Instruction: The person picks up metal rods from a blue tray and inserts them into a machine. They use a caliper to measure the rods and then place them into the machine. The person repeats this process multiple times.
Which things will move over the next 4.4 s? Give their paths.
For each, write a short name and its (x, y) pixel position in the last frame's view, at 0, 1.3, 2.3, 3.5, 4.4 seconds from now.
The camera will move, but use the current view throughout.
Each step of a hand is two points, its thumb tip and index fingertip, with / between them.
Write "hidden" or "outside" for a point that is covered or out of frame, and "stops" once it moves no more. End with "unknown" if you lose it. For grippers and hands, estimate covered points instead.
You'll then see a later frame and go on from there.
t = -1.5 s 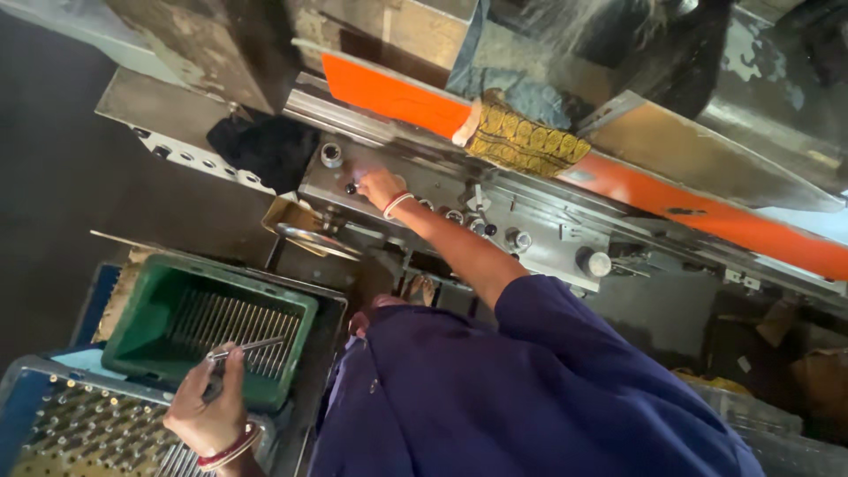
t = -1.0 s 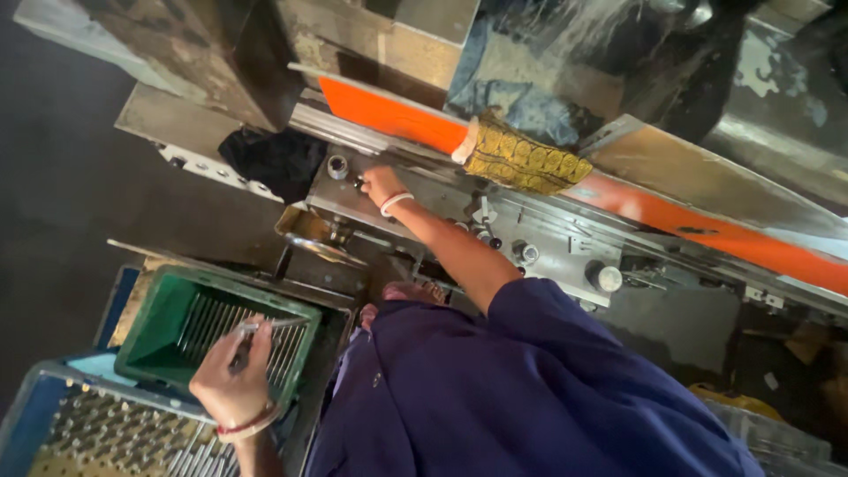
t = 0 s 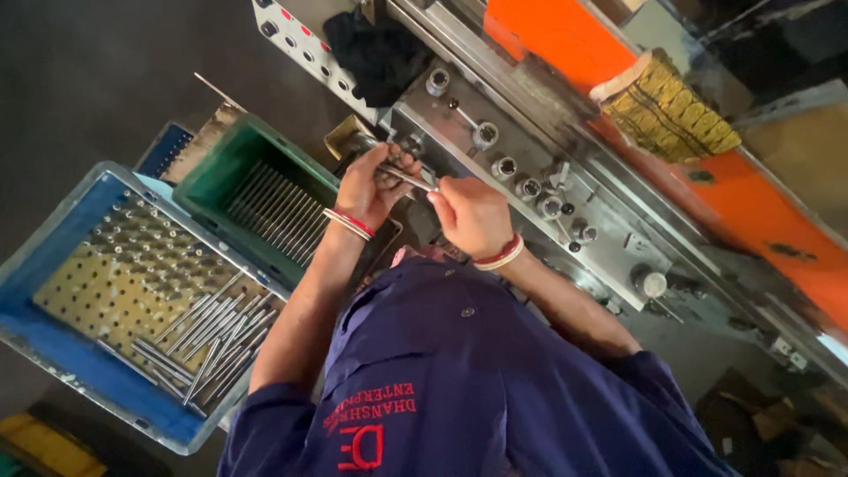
steel rod: (408, 179) (431, 205) hidden (684, 10) outside
small metal clamp collar: (384, 159) (409, 185) hidden hidden outside
left hand: (380, 145)/(394, 152) (436, 175)/(421, 200) outside outside outside
right hand: (428, 197)/(444, 197) (443, 228)/(467, 227) outside outside outside

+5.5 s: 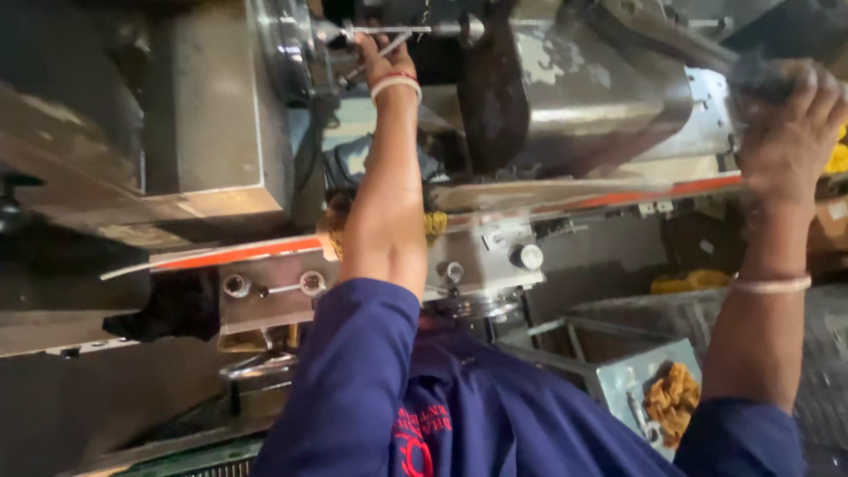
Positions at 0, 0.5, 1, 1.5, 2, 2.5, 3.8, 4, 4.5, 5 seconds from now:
steel rod: (380, 53) (319, 144) (233, 274) (100, 474) outside outside (172, 431) (139, 445) outside hidden
steel rod: hidden hidden hidden hidden hidden hidden outside outside outside (277, 385)
small metal clamp collar: (348, 78) (296, 162) (224, 279) (118, 451) outside outside hidden hidden outside (208, 387)
small control lever with black knob: (282, 288) (282, 288) (295, 260) (294, 287) stops
left hand: (351, 32)/(357, 28) (366, 41)/(366, 38) (187, 196)/(162, 171) (114, 416)/(143, 423) (90, 452)/(106, 461) (84, 476)/outside outside outside outside (191, 384)/(204, 393)
right hand: (757, 116)/(794, 94) (595, 205)/(601, 175) (304, 284)/(283, 245) (199, 390)/(218, 396) (157, 437)/(178, 450) (146, 439)/(170, 452) (191, 402)/(191, 404) (176, 405)/(163, 413) outside (292, 379)/(297, 370)

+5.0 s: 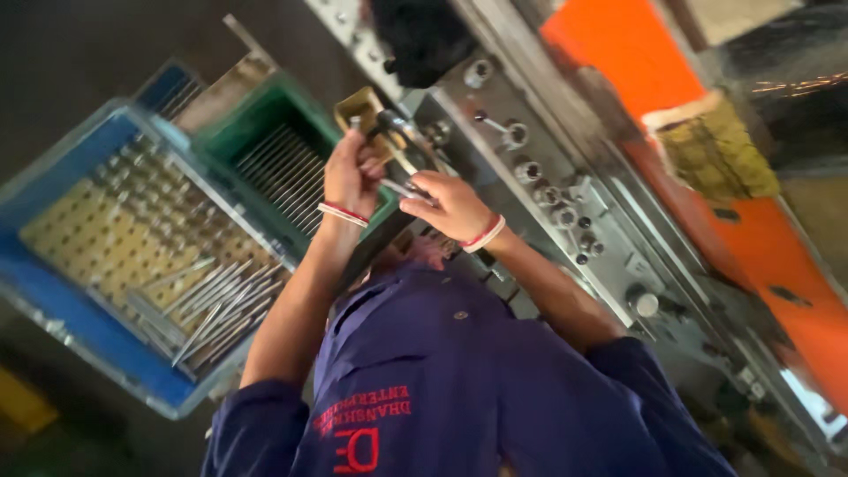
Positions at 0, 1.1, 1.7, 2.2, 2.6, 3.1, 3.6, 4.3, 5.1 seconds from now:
steel rod: (401, 189) (421, 146) (432, 167) (431, 162) (443, 169) (423, 179) (573, 116) (744, 44) (770, 24)
small metal clamp collar: (360, 139) (397, 130) (404, 145) (405, 149) (418, 146) (414, 141) hidden hidden hidden
left hand: (353, 125)/(355, 141) (390, 111)/(409, 116) (436, 134)/(420, 129) (438, 134)/(430, 164) (457, 128)/(445, 157) (411, 108)/(423, 123) outside outside outside
right hand: (417, 197)/(420, 195) (440, 159)/(452, 160) (454, 182)/(455, 190) (456, 183)/(458, 171) (454, 191)/(480, 220) (565, 202)/(572, 222) outside outside outside

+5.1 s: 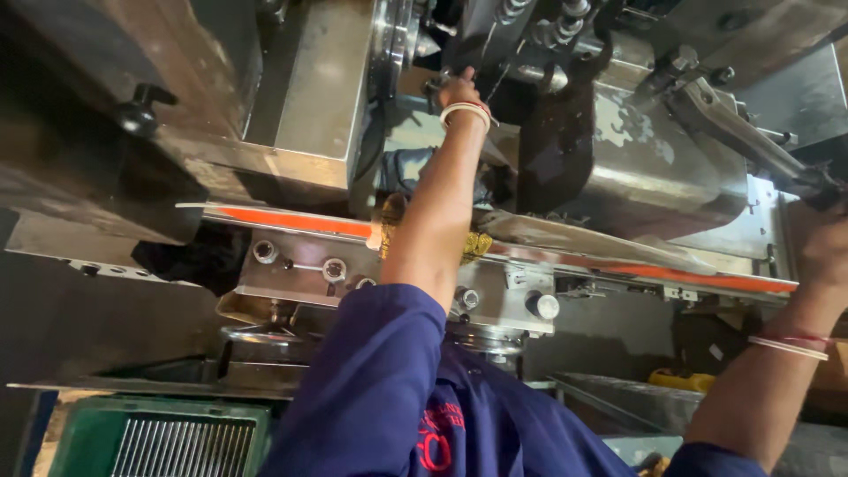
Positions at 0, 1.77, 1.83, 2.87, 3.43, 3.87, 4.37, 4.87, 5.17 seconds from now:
steel rod: (470, 90) hidden hidden outside outside outside (96, 461) outside outside
steel rod: (485, 114) hidden (544, 96) stops
steel rod: hidden hidden hidden outside outside outside outside outside (128, 474)
small metal clamp collar: (440, 85) hidden hidden (159, 421) outside outside outside outside outside
left hand: (449, 69)/(450, 68) (504, 85)/(506, 85) (466, 116)/(463, 105) (159, 395)/(160, 413) outside outside outside outside (150, 457)/(169, 455)
right hand: (827, 203)/(822, 202) (388, 309)/(390, 286) (362, 298)/(360, 282) (203, 380)/(217, 400) outside (177, 409)/(174, 409) (185, 398)/(183, 387) (164, 449)/(160, 443) (208, 447)/(214, 455)

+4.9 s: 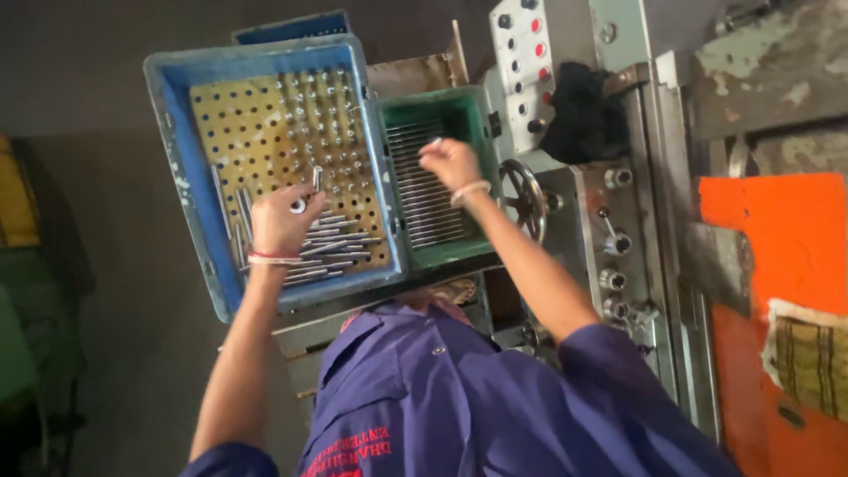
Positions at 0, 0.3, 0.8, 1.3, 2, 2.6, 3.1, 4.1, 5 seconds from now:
steel rod: (317, 182) (465, 180) (634, 255) (675, 257) (800, 298) outside outside outside outside
small metal clamp collar: (299, 205) (422, 178) (565, 190) (556, 183) (620, 203) (652, 206) (680, 232) hidden hidden
small control lever with black knob: (610, 225) (610, 225) (610, 225) (663, 191) (698, 193) (776, 229) stops
left hand: (322, 198)/(313, 194) (443, 168)/(444, 178) (568, 171)/(574, 184) (593, 175)/(581, 171) (656, 214)/(640, 197) (695, 214)/(660, 232) (723, 248)/(683, 257) outside outside
right hand: (424, 162)/(424, 155) (473, 208)/(464, 214) (590, 256)/(606, 258) (642, 187)/(635, 195) (677, 194)/(657, 210) (690, 279)/(703, 270) (669, 296)/(668, 322) outside outside

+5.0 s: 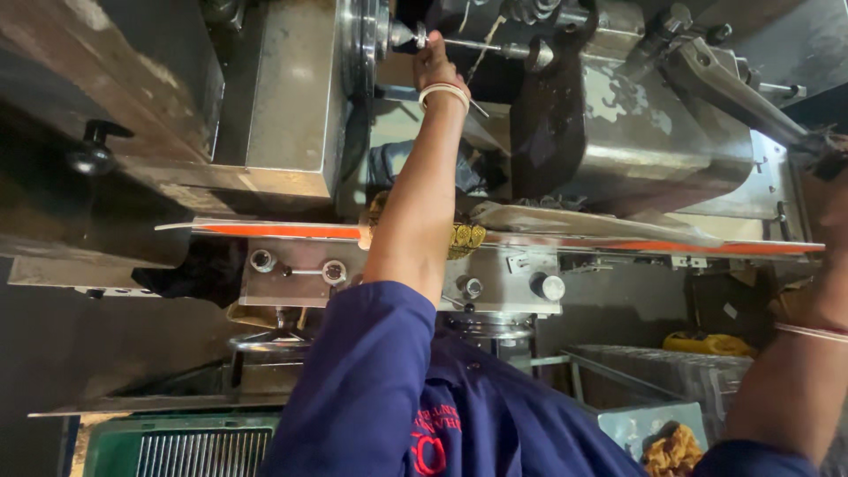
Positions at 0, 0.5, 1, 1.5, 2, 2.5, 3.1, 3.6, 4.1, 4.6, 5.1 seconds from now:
steel rod: (470, 44) (441, 76) (438, 63) (435, 61) (434, 67) (407, 103) (156, 427) outside outside outside outside
steel rod: (470, 99) (449, 82) (430, 49) (448, 39) (466, 82) (466, 82) hidden hidden hidden hidden hidden
small metal clamp collar: (420, 36) (404, 81) (397, 63) (396, 70) (393, 68) (399, 103) (159, 415) outside outside outside outside
long metal tailstock lever: (749, 103) (725, 100) (719, 99) (718, 99) (732, 102) hidden hidden hidden hidden hidden hidden
left hand: (432, 31)/(433, 47) (431, 44)/(439, 43) (421, 41)/(425, 45) (416, 37)/(423, 37) (420, 40)/(430, 37) (440, 105)/(435, 80) (164, 379)/(183, 395) (147, 454)/(155, 470) (126, 473)/outside outside outside
right hand: (818, 153)/(817, 162) (791, 145)/(789, 155) (784, 147)/(779, 157) (789, 157)/(787, 172) (803, 191)/(822, 180) (353, 311)/(348, 288) (278, 349)/(290, 351) (205, 424)/(221, 443) (187, 451)/(198, 470) outside outside

